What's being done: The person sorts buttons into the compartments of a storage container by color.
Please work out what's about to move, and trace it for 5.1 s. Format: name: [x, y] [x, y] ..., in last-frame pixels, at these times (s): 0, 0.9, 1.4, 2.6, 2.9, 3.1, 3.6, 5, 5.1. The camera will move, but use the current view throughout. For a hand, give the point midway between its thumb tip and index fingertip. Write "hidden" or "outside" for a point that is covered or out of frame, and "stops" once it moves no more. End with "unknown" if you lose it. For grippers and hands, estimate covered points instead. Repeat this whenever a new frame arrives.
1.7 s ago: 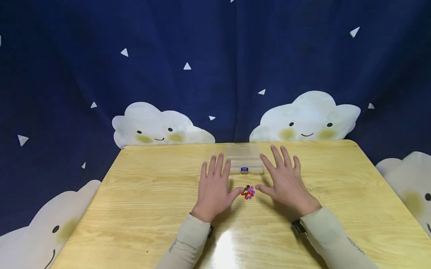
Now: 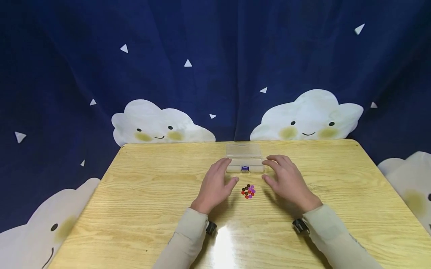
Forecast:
left hand: [236, 168] [229, 162] [228, 161] [231, 158] [231, 159] [231, 159] [232, 159] [230, 167] [230, 167]
right hand: [264, 169] [255, 164] [248, 161] [240, 158] [240, 157] [241, 157] [242, 158] [249, 158] [250, 158]

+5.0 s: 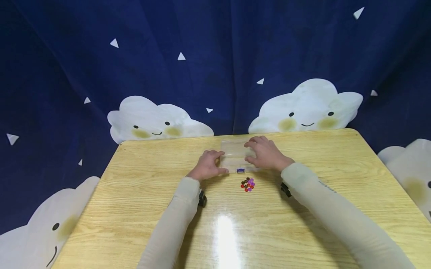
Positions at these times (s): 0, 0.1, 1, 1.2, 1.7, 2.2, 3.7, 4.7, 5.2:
right hand: [247, 152] [248, 152] [249, 152] [249, 152] [251, 151] [253, 153] [262, 177] [256, 183] [254, 182]

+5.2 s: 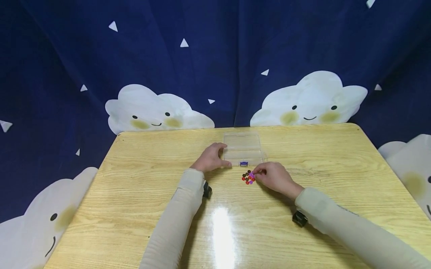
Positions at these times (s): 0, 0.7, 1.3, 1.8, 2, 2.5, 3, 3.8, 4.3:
small purple button: [253, 175] [252, 175] [253, 175] [253, 175] [252, 175] [254, 174] [257, 173] [264, 166] [268, 159]
right hand: [256, 175] [254, 177] [255, 176] [255, 176] [256, 177] [258, 177] [261, 175] [268, 167] [271, 156]

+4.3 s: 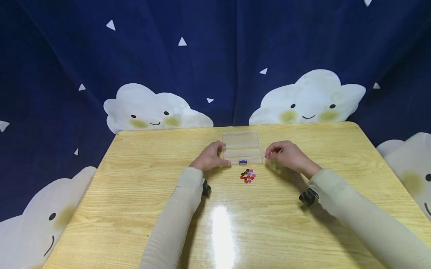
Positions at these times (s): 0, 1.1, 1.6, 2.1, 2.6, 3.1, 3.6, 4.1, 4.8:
small purple button: [267, 158] [244, 144] [241, 145] [236, 146] [233, 148] [232, 148] [232, 148] [231, 152] [231, 152]
right hand: [269, 155] [246, 143] [243, 145] [238, 146] [236, 147] [234, 148] [234, 147] [233, 148] [242, 146]

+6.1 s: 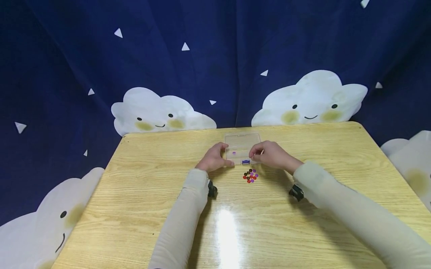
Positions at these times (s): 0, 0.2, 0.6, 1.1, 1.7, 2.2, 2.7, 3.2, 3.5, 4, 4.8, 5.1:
right hand: [254, 158] [255, 160] [259, 169] [258, 175] [257, 175] [257, 175] [258, 175] [257, 175] [258, 175] [260, 176] [259, 175] [263, 173]

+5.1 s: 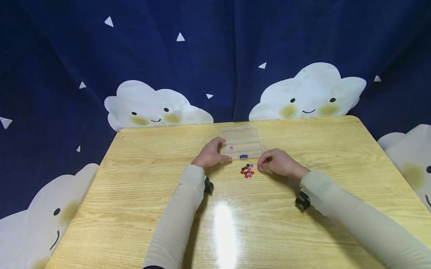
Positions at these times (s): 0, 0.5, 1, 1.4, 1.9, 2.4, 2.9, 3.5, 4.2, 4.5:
small purple button: [259, 167] [265, 159] [269, 150] [269, 147] [266, 142] [259, 137] [252, 139] [244, 138] [238, 139] [238, 139]
right hand: [261, 168] [268, 158] [271, 150] [271, 147] [268, 141] [261, 137] [254, 138] [246, 138] [240, 138] [239, 139]

